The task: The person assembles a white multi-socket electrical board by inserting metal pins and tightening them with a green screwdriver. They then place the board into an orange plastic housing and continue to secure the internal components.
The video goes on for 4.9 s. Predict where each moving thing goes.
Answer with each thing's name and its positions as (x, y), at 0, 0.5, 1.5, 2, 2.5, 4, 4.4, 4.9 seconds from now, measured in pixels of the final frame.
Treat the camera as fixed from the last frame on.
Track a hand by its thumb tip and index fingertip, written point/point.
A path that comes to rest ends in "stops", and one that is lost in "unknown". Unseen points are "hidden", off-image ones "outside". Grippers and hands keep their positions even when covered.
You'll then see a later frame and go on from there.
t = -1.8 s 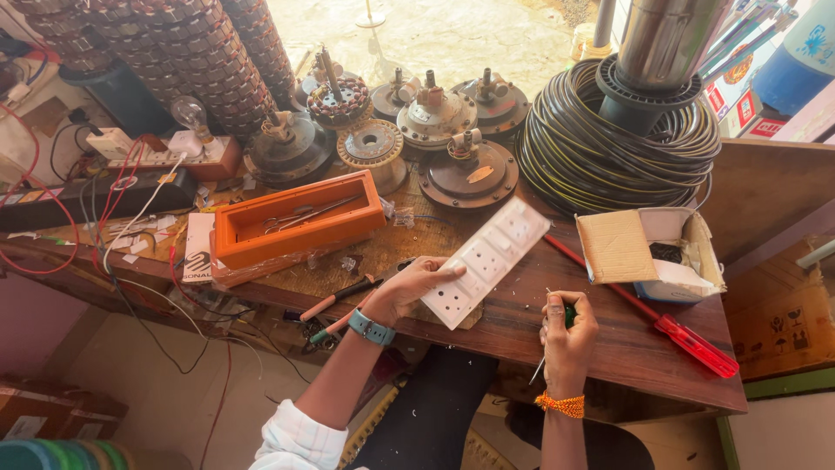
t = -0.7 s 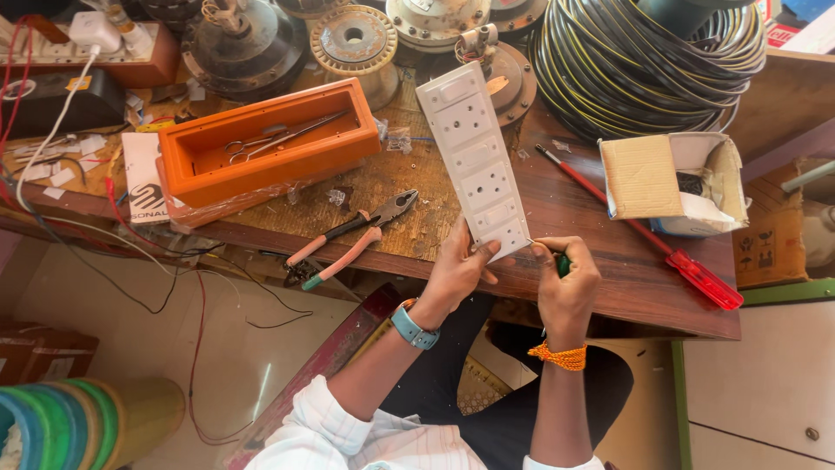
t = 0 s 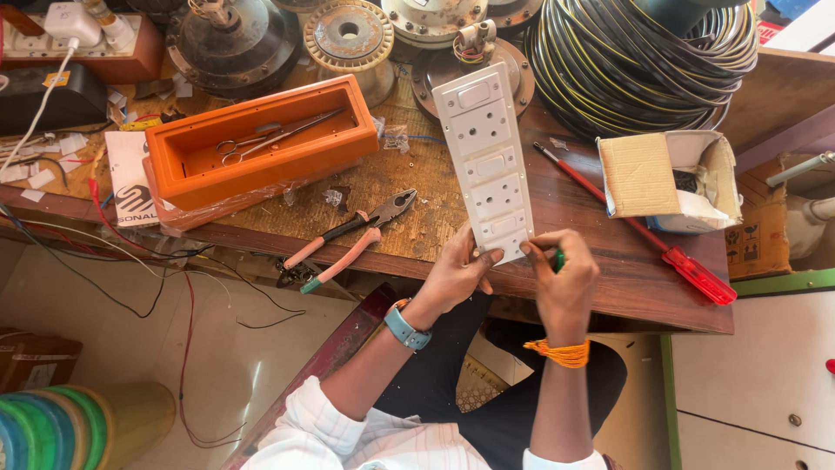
white multi-socket board: (485, 164) (465, 171) (461, 180) (471, 177) (495, 183) (487, 206) stops
green screwdriver: (558, 262) (551, 272) (537, 285) (543, 292) (560, 310) hidden hidden hidden
left hand: (501, 253)/(497, 217) (488, 236)/(489, 215) (501, 249)/(493, 229) (520, 251)/(502, 224) (517, 261)/(502, 213) (468, 267)/(494, 238) (470, 269)/(497, 247) (475, 260)/(494, 225)
right hand: (521, 240)/(539, 241) (526, 249)/(522, 242) (519, 258)/(516, 239) (536, 253)/(524, 235) (577, 267)/(557, 242) (495, 267)/(490, 253) stops

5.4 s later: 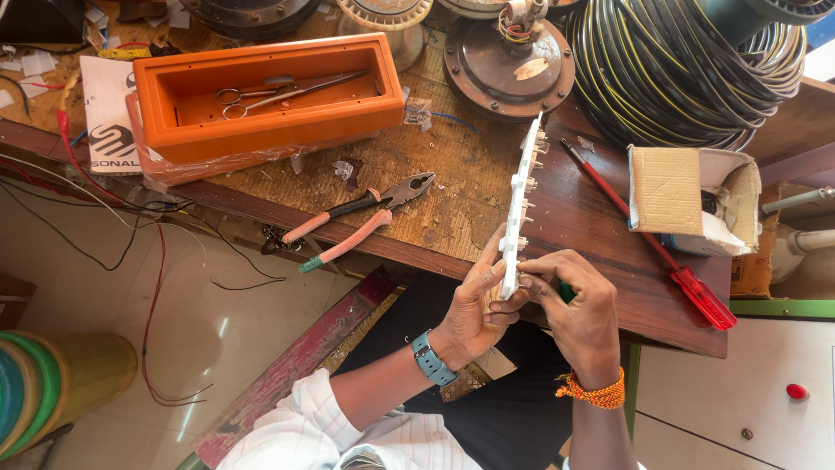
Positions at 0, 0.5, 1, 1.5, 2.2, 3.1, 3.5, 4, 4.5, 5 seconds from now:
white multi-socket board: (521, 204) (521, 204) (522, 201) (518, 202) (518, 201) (527, 201) (530, 204) (558, 218) (546, 227) (452, 335)
green screwdriver: (565, 290) (564, 289) (555, 281) (549, 287) (547, 285) (555, 288) (559, 287) (593, 307) (552, 357) (518, 398)
left hand: (500, 265)/(512, 226) (504, 265)/(509, 224) (500, 261)/(514, 223) (503, 256)/(516, 223) (504, 255)/(513, 221) (517, 254)/(524, 220) (520, 260)/(516, 219) (546, 305)/(535, 253) (581, 268)/(629, 242) (494, 305)/(510, 255)
right hand: (524, 278)/(522, 263) (527, 275)/(526, 262) (518, 265)/(525, 258) (531, 262)/(525, 233) (521, 258)/(525, 217) (531, 258)/(532, 217) (544, 261)/(537, 219) (584, 283)/(569, 263) (615, 283)/(616, 253) (552, 363)/(541, 345)

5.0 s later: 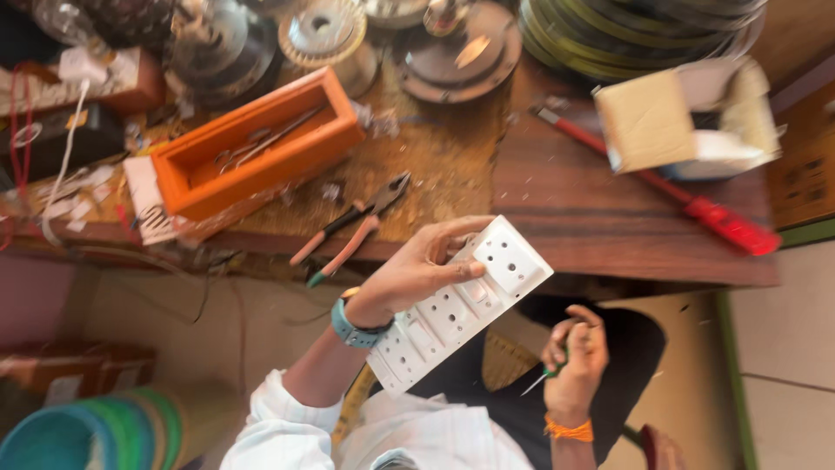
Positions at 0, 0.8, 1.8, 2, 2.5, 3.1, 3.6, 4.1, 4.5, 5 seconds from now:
white multi-socket board: (453, 308) (432, 269) (420, 267) (423, 265) (452, 279) (447, 282) (453, 282) stops
green screwdriver: (555, 366) (566, 281) (520, 228) (529, 227) (514, 246) (506, 247) (503, 232) (517, 225) (510, 230) (518, 219)
left hand: (483, 273)/(496, 226) (462, 235)/(460, 204) (464, 236)/(458, 213) (466, 236)/(466, 203) (482, 246)/(475, 220) (476, 244)/(469, 218) (480, 241)/(470, 212) (482, 238)/(471, 208) stops
right hand: (581, 325)/(570, 311) (568, 286)/(624, 251) (510, 233)/(530, 202) (517, 226)/(546, 202) (500, 246)/(515, 228) (499, 248)/(503, 223) (501, 243)/(505, 214) (503, 237)/(517, 209) (504, 239)/(511, 210) (511, 231)/(523, 198)

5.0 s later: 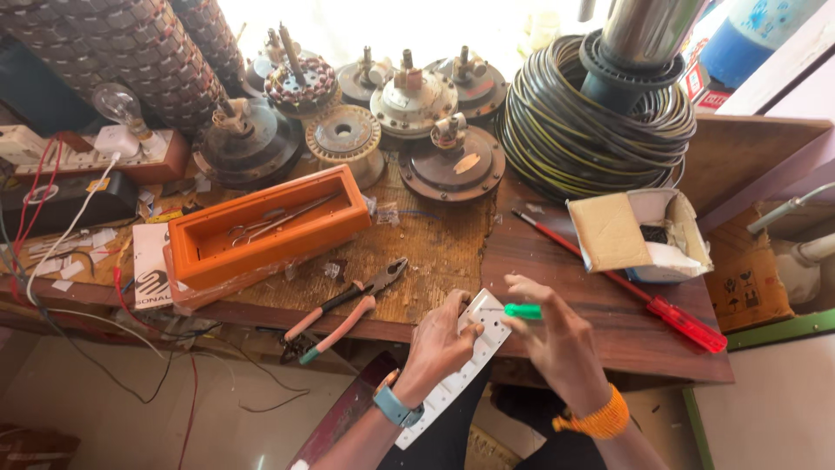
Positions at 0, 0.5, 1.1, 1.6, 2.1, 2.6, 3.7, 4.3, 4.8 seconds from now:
white multi-socket board: (455, 367) (456, 368) (455, 370) (461, 362) (463, 362) (461, 379) (461, 341) (502, 413) (533, 439)
green screwdriver: (514, 311) (514, 310) (507, 319) (543, 307) hidden hidden (556, 385) (530, 409) hidden
left hand: (480, 323)/(467, 297) (482, 327)/(470, 301) (481, 329)/(471, 302) (483, 322)/(475, 299) (465, 323)/(464, 299) (466, 339)/(462, 312) (414, 319)/(408, 302) (450, 375)/(445, 342) (355, 339)/(342, 319)
right hand: (508, 321)/(518, 292) (500, 320)/(512, 288) (501, 329)/(502, 299) (522, 302)/(543, 284) (489, 336)/(492, 289) (487, 344)/(488, 300) (520, 386)/(525, 342) (499, 404)/(516, 355) (561, 414)/(524, 377)

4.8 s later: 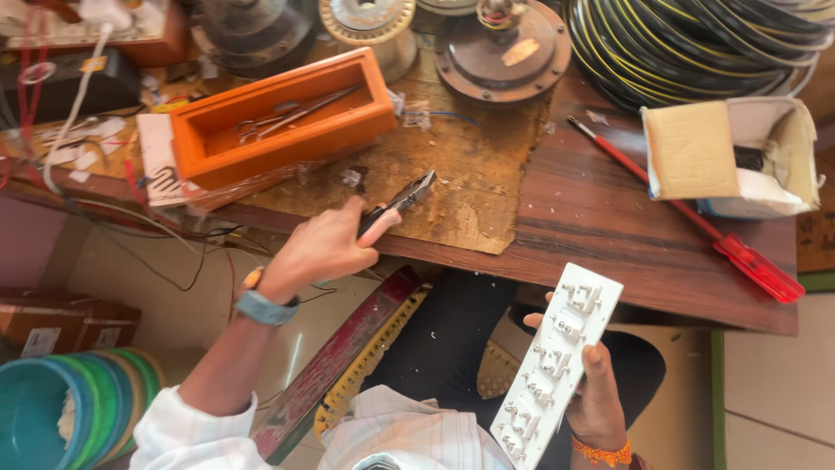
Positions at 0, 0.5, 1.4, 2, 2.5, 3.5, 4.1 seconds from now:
white multi-socket board: (556, 364) (546, 352) (489, 338) (496, 305) (496, 305) (494, 311) (485, 312)
green screwdriver: hidden hidden (521, 317) (513, 433) (684, 380) (570, 236) (563, 232)
pink-handled pliers: (378, 217) (426, 255) (430, 242) (426, 226) (427, 221) stops
left hand: (367, 248)/(352, 225) (418, 286)/(428, 214) (415, 228)/(422, 219) (432, 238)/(405, 216) (431, 234)/(410, 210) (427, 231)/(411, 212) (436, 231)/(411, 207)
right hand: (595, 347)/(552, 299) (589, 312)/(531, 285) (502, 309)/(484, 300) (540, 392)/(524, 381) (685, 392)/(694, 374) (578, 237)/(572, 222) (572, 240)/(564, 220)

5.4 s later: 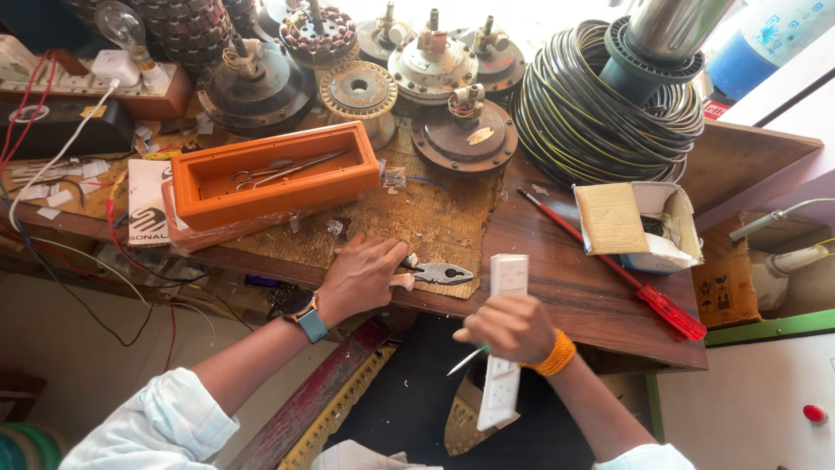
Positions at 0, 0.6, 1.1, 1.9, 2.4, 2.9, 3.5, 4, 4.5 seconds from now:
white multi-socket board: (504, 342) (615, 336) (583, 337) (599, 307) (583, 293) (575, 292) (553, 296) (524, 282) (515, 277)
green screwdriver: (478, 352) (604, 270) (569, 255) hidden hidden hidden hidden hidden hidden
pink-handled pliers: (410, 272) (495, 371) (531, 387) (481, 307) (464, 361) (432, 368) (445, 334) (449, 332) (440, 328)
left hand: (405, 277)/(395, 264) (502, 365)/(493, 335) (523, 399)/(519, 348) (522, 342)/(496, 337) (483, 384)/(488, 388) (440, 421)/(461, 368) (444, 367)/(440, 296) (411, 349)/(448, 291) (419, 337)/(426, 311)
right hand: (461, 331)/(478, 323) (593, 253)/(581, 263) (547, 240)/(539, 259) (593, 311)/(576, 303) (585, 295)/(569, 293) (575, 294)/(561, 290) (549, 306)/(539, 302) (531, 293)/(511, 292) (512, 285)/(495, 279)

